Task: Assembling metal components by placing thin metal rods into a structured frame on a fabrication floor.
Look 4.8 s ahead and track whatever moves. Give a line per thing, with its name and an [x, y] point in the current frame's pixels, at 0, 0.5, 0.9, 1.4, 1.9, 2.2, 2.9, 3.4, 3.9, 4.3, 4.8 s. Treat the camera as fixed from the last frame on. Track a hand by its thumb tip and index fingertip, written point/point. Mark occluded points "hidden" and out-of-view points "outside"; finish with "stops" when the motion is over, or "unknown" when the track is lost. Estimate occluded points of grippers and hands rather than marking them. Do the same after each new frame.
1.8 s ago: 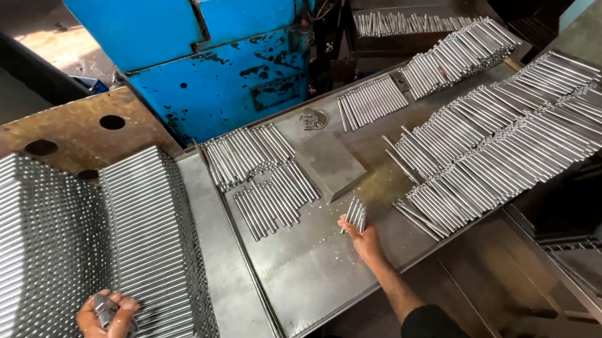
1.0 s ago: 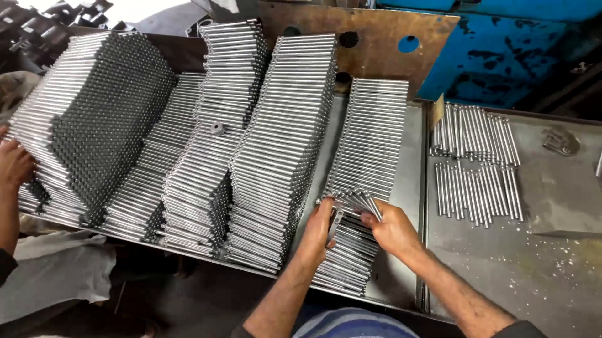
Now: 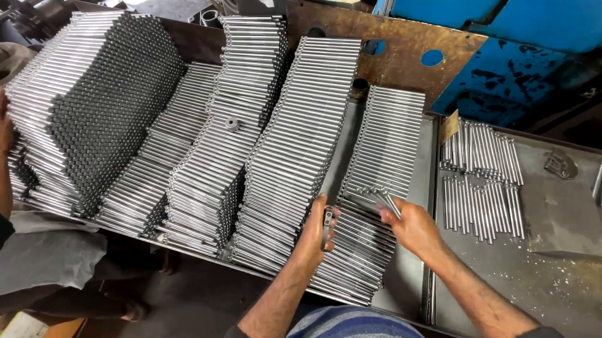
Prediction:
small metal snap gauge: [327, 225] [350, 226] [347, 225] [336, 222] [351, 220] [343, 219] [336, 215] [346, 180] [357, 187] [362, 191] [366, 190]
bunch of thin steel rods: [384, 202] [371, 211] [373, 201] [374, 207] [363, 211] [367, 189] [357, 207] hidden hidden hidden hidden
left hand: [323, 196]/[339, 215] [349, 194]/[347, 208] [350, 193]/[344, 211] [339, 196]/[345, 211] [351, 194]/[348, 207] [343, 190]/[353, 210] [337, 185]/[348, 201] [358, 177]/[343, 169] [371, 197]/[365, 173] [377, 202]/[366, 174] [380, 201]/[372, 178]
right hand: [380, 217]/[386, 223] [365, 225]/[362, 223] [370, 212]/[365, 207] [366, 220]/[366, 224] [366, 222]/[361, 231] [383, 199]/[372, 192] [370, 211]/[369, 222] [371, 211]/[404, 184] [403, 149]/[388, 124] [396, 121]/[393, 101] [540, 236]/[583, 212]

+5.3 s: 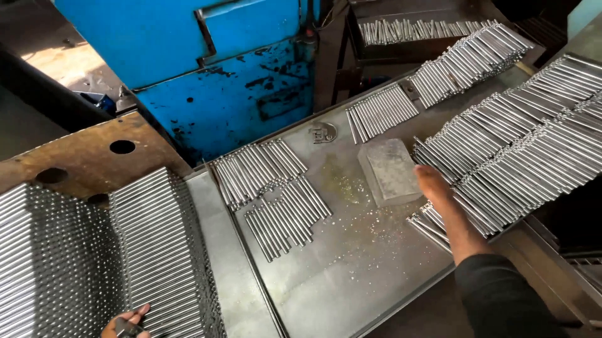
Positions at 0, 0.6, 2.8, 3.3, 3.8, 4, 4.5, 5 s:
small metal snap gauge: [126, 329] [126, 333] hidden hidden [115, 330] [122, 333] outside outside
gray metal block: [390, 172] [397, 182] [338, 182] stops
bunch of thin steel rods: hidden hidden [398, 167] [382, 180] [404, 188] [358, 231] [306, 279] outside
left hand: [141, 326]/[134, 315] [143, 329]/[144, 323] unknown
right hand: [418, 167]/[416, 167] [390, 207]/[404, 175] [394, 176]/[407, 167] [381, 189]/[392, 174] [402, 180]/[405, 177] [358, 220]/[356, 212] [295, 288]/[290, 283] outside

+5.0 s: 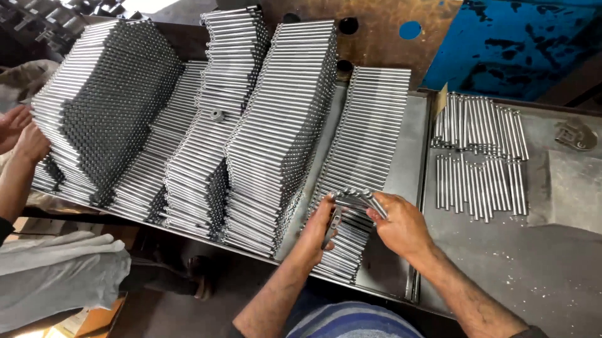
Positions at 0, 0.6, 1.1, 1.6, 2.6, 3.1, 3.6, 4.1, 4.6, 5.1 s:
small metal snap gauge: [333, 225] [311, 221] [314, 225] [306, 230] [293, 221] [315, 217] [297, 217] [294, 208] [304, 216] [299, 215]
bunch of thin steel rods: [361, 199] [339, 199] [331, 196] [333, 211] [344, 185] [338, 195] [337, 188] [331, 226] [328, 193] [339, 181]
left hand: [329, 194]/[344, 211] [308, 187]/[320, 206] [307, 199]/[315, 214] [290, 193]/[311, 212] [290, 189]/[305, 209] [312, 198]/[326, 206] [290, 188]/[301, 209] [290, 184]/[301, 194] [300, 179]/[315, 202] [294, 186]/[311, 206]
right hand: [373, 213]/[370, 213] [347, 213]/[344, 210] [329, 208]/[329, 207] [331, 228]/[333, 230] [359, 197]/[353, 192] [329, 211]/[329, 216] [331, 195]/[330, 196] [316, 227]/[315, 215] [340, 204]/[331, 198] [351, 195]/[346, 189]

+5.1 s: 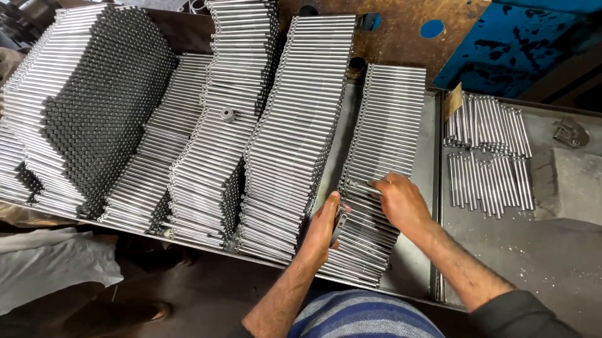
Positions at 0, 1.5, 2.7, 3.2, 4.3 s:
small metal snap gauge: [340, 224] [344, 185] [369, 181] [367, 184] [368, 188]
bunch of thin steel rods: hidden hidden outside outside [514, 238]
left hand: [335, 194]/[350, 214] [361, 182]/[354, 177] [383, 190]/[373, 169] [378, 188]/[371, 167] [389, 186]/[367, 162]
right hand: [382, 200]/[376, 194] [369, 215]/[385, 178] outside outside [493, 236]/[489, 230]

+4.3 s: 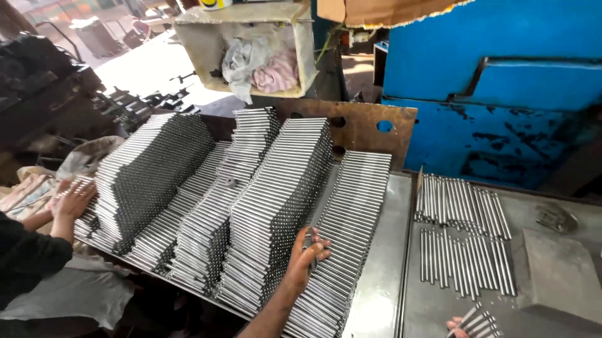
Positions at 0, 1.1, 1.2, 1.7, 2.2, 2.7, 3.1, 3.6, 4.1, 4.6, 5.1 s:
small metal snap gauge: [309, 246] [287, 277] [295, 277] [281, 281] [297, 277] [276, 270] [299, 275] [286, 271] [291, 275] [293, 270] [280, 265]
bunch of thin steel rods: [477, 323] [318, 258] [316, 263] [321, 268] [314, 260] [331, 249] [312, 260] [326, 244] [323, 262] [316, 258] [320, 252]
left hand: [321, 244]/[316, 226] [286, 248]/[297, 269] [293, 249]/[304, 266] [286, 256]/[299, 271] [292, 248]/[303, 264] [275, 243]/[290, 262] [298, 248]/[304, 262] [285, 240]/[300, 260] [292, 247]/[305, 261] [291, 240]/[304, 261] [279, 239]/[294, 254]
right hand: [452, 317]/[453, 312] [328, 268]/[324, 268] [314, 279]/[315, 284] [311, 283]/[320, 302] [314, 276]/[317, 280] [335, 265]/[334, 260] [305, 272]/[304, 272] [330, 257]/[334, 244] [319, 273]/[318, 280] [323, 271]/[317, 267] [328, 260]/[329, 256]

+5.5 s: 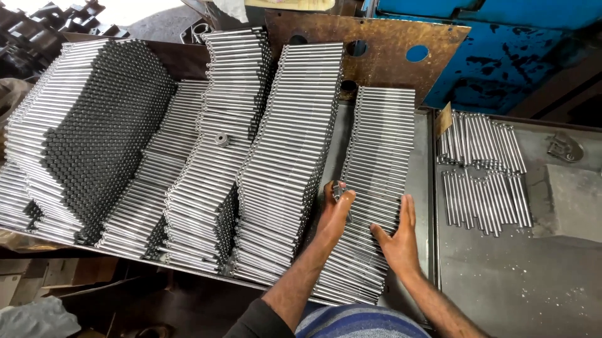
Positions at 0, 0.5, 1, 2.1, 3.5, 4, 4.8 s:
small metal snap gauge: [338, 194] [339, 183] [355, 131] [365, 200] [377, 198] [369, 199] [346, 248]
bunch of thin steel rods: hidden hidden hidden outside hidden hidden [368, 229]
left hand: [355, 189]/[345, 186] [358, 185]/[351, 179] [376, 123]/[366, 129] [379, 200]/[365, 187] [397, 205]/[375, 179] [390, 205]/[370, 187] [338, 229]/[345, 237]
right hand: [369, 228]/[404, 196] [373, 190]/[368, 168] [418, 145]/[416, 132] outside unknown

